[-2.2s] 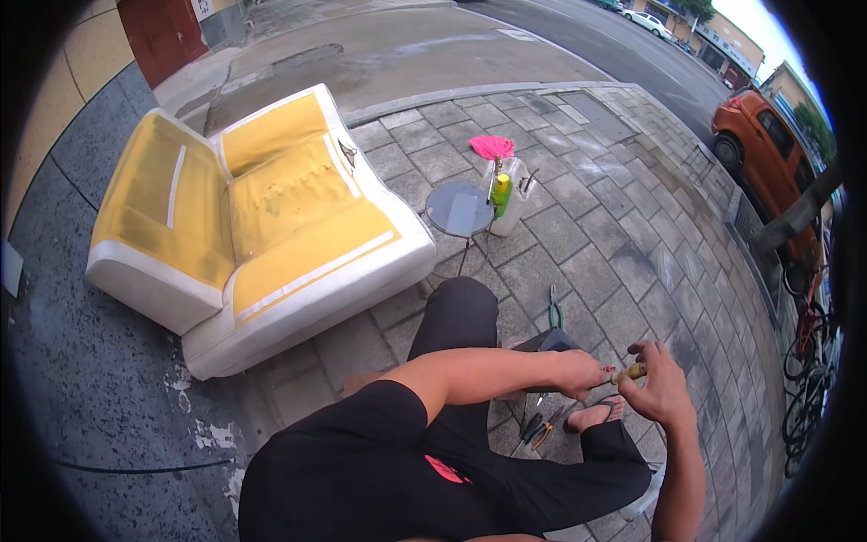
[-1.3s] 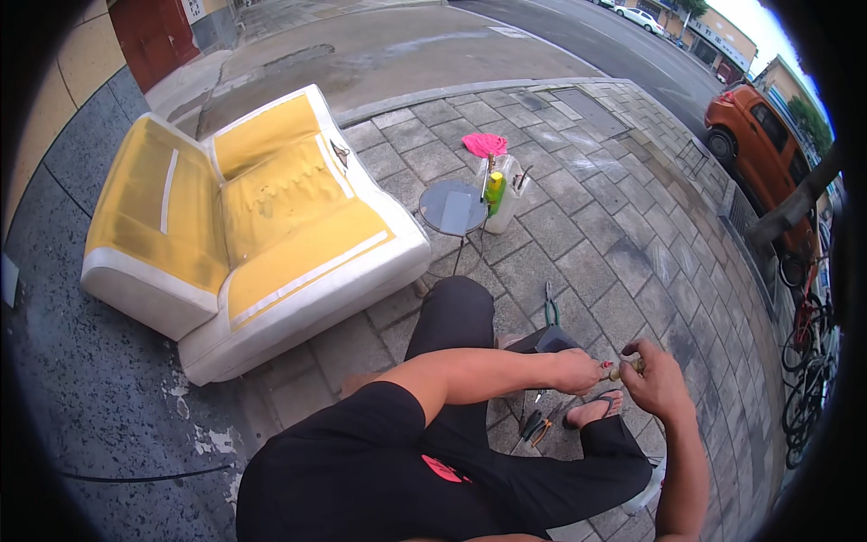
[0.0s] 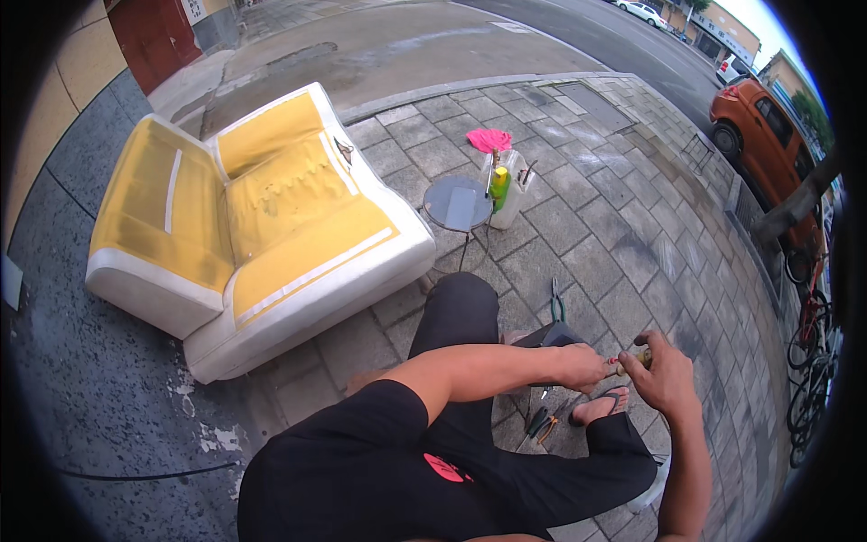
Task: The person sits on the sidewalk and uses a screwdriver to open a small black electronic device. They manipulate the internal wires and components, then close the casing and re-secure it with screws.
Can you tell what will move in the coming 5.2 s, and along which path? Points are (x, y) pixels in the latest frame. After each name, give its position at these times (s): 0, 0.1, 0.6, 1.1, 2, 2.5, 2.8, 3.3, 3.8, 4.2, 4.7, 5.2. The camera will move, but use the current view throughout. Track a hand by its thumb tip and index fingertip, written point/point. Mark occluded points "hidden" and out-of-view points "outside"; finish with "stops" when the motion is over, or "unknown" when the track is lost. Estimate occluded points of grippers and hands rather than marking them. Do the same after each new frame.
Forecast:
yellow-handled screwdriver: (626, 363) (626, 366) (675, 332) (679, 347) (621, 343) (591, 339) (584, 341) (568, 334) (569, 339) (568, 342) (571, 336) (567, 330)
black battery case lid: (562, 336) (562, 335) (563, 335) (565, 336) (572, 351) stops
left hand: (589, 385)/(591, 375) (591, 386)/(593, 376) (593, 390)/(595, 374) (596, 390)/(596, 379) (542, 285)/(552, 288) (535, 369)/(551, 321) (546, 372)/(557, 322) (552, 369)/(565, 332) stops
right hand: (635, 352)/(644, 341) (636, 354)/(644, 347) (705, 312)/(701, 317) (709, 330)/(704, 334) (643, 324)/(646, 330) (606, 321)/(614, 322) (592, 333)/(602, 327) (572, 339)/(595, 334) (574, 339)/(597, 347) (583, 363)/(601, 339) (577, 319)/(588, 319) (571, 325)/(579, 301)

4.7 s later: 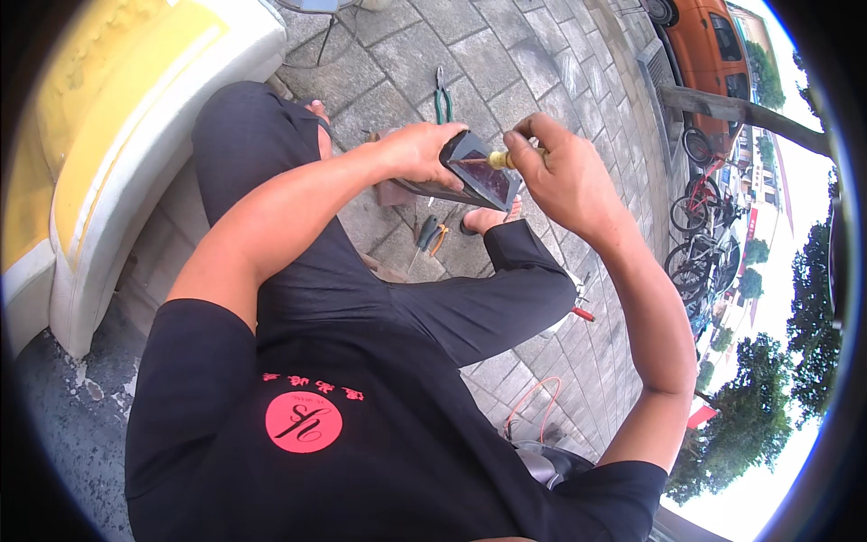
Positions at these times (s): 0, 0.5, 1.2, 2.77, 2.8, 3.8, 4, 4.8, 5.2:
left hand: (456, 187)/(468, 132) (457, 187)/(466, 132) (433, 179)/(454, 125) (436, 167)/(448, 148) stops
right hand: (514, 140)/(520, 139) (512, 153)/(519, 116) (511, 160)/(516, 112) (516, 162)/(519, 123) (516, 161)/(519, 122) (513, 156)/(514, 128) (515, 149)/(517, 120) (515, 166)/(513, 117) (514, 145)/(519, 119)

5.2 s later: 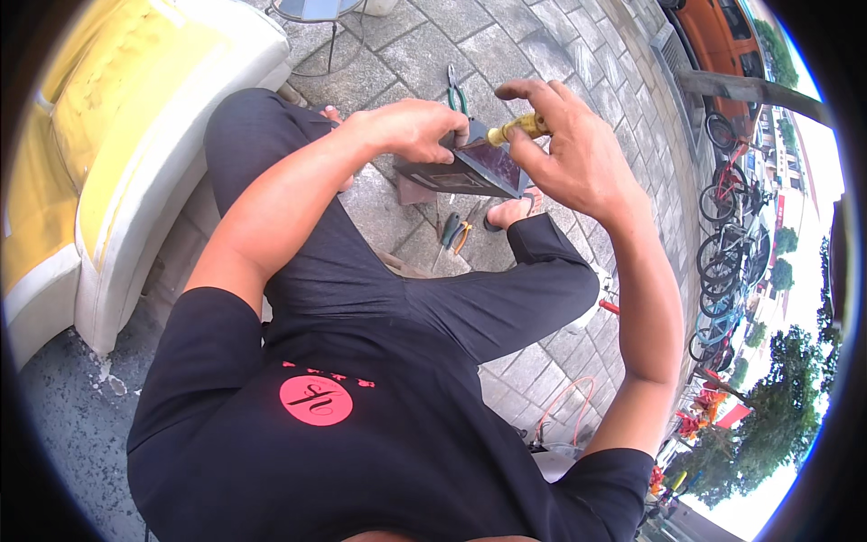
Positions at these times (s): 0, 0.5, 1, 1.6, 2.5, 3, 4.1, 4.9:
yellow-handled screwdriver: (501, 134) (511, 129) (502, 131) (488, 130) (512, 114) (514, 107) (550, 170) (548, 163)
left hand: (446, 160)/(456, 143) (447, 157)/(453, 140) (446, 155)/(453, 141) (439, 147)/(447, 131) (452, 152)/(448, 132) (465, 147)/(440, 133) (440, 138)/(420, 122) (417, 142)/(401, 112)
right hand: (508, 122)/(513, 98) (509, 135)/(516, 100) (505, 125)/(515, 99) (494, 120)/(511, 113) (499, 119)/(517, 86) (509, 119)/(510, 92) (577, 175)/(570, 177) (575, 169)/(562, 171)

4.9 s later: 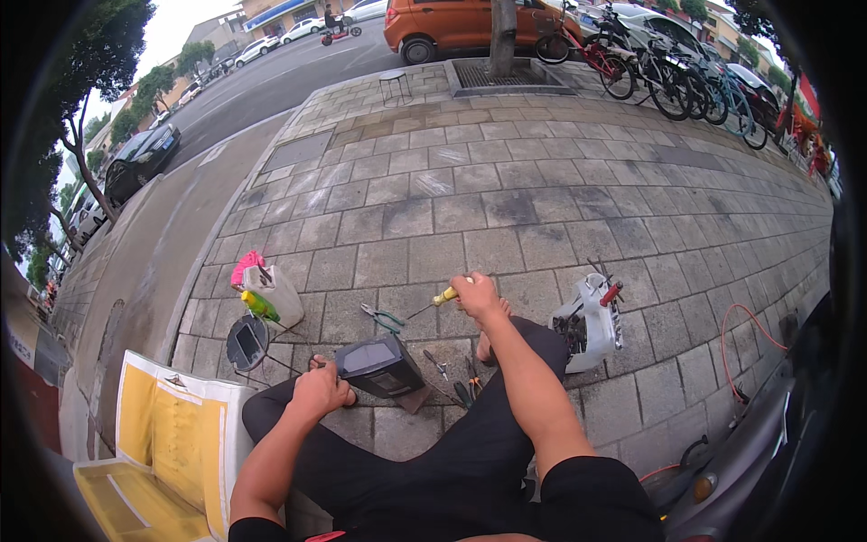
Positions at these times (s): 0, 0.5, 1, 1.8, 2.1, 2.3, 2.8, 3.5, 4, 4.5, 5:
yellow-handled screwdriver: (440, 298) (441, 304) (445, 304) (430, 303) (430, 299) (428, 303) (443, 328) (491, 401) (478, 392) stops
black battery case lid: (367, 356) (367, 356) (367, 356) (367, 356) (367, 356) (367, 356) (367, 356) (367, 356) (367, 356) (368, 353) (350, 339)
left hand: (343, 382)/(328, 374) (337, 380)/(330, 375) (340, 372)/(330, 369) (340, 373)/(327, 380) (335, 372)/(325, 380) (333, 367)/(323, 377) (448, 406)/(447, 415) (466, 422)/(466, 418) (415, 435)/(427, 426) (355, 381)/(344, 338) (322, 332)/(332, 329)
right hand: (454, 279)/(459, 287) (448, 286)/(458, 294) (449, 286)/(457, 292) (444, 284)/(452, 288) (441, 283)/(451, 286) (435, 289)/(450, 288) (440, 288)/(443, 295) (479, 384)/(490, 386) (419, 324)/(418, 316) (399, 362)/(385, 323) (356, 329)/(373, 318)

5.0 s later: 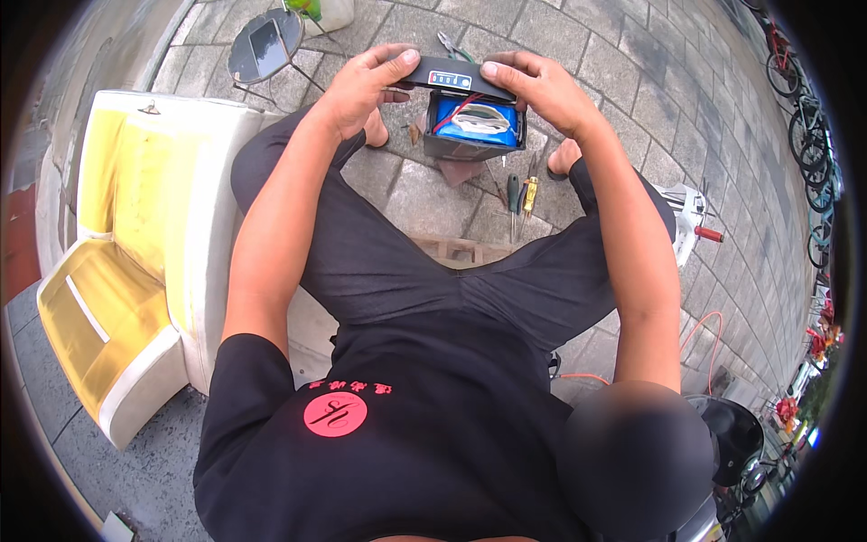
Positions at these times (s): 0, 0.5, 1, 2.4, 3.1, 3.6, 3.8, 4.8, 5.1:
black battery case lid: (454, 77) (450, 77) (423, 100) (425, 85) (413, 86) (401, 91) (396, 94) (379, 113) (372, 108)
left hand: (412, 51)/(419, 52) (410, 43)/(419, 70) (380, 74)/(403, 97) (371, 72)/(400, 82) (358, 86)/(375, 76) (348, 102)/(367, 77) (338, 105)/(379, 88) (331, 121)/(373, 93) (333, 118)/(373, 96)
right hand: (481, 71)/(490, 63) (479, 62)/(487, 71) (480, 62)/(476, 85) (525, 165)/(529, 138) (527, 160)/(522, 148) (523, 160)/(517, 145) (522, 155)/(518, 141) (516, 148)/(515, 131) (509, 149)/(506, 133)

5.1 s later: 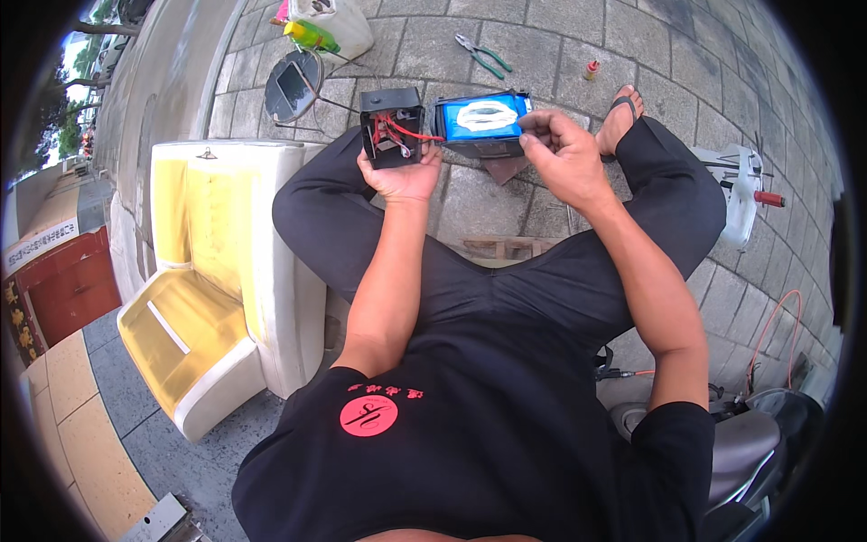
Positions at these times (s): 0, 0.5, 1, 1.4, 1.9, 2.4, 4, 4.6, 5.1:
black battery case lid: (392, 127) (405, 124) (410, 119) (417, 112) (416, 108) (419, 106) (455, 103) (451, 95) (456, 95)
left hand: (358, 144)/(390, 116) (360, 143)/(390, 114) (365, 138)/(396, 110) (367, 131)/(394, 106) (370, 126)/(382, 101) (374, 125)/(383, 99) (404, 87)/(432, 101) (397, 80)/(425, 89) (404, 74)/(429, 89)
right hand: (524, 141)/(520, 125) (532, 153)/(533, 142) (548, 133)/(549, 126) (532, 115)/(537, 123) (537, 100)/(549, 117) (535, 85)/(541, 97) (545, 156)/(521, 129) (517, 174)/(495, 162) (475, 166)/(468, 149)

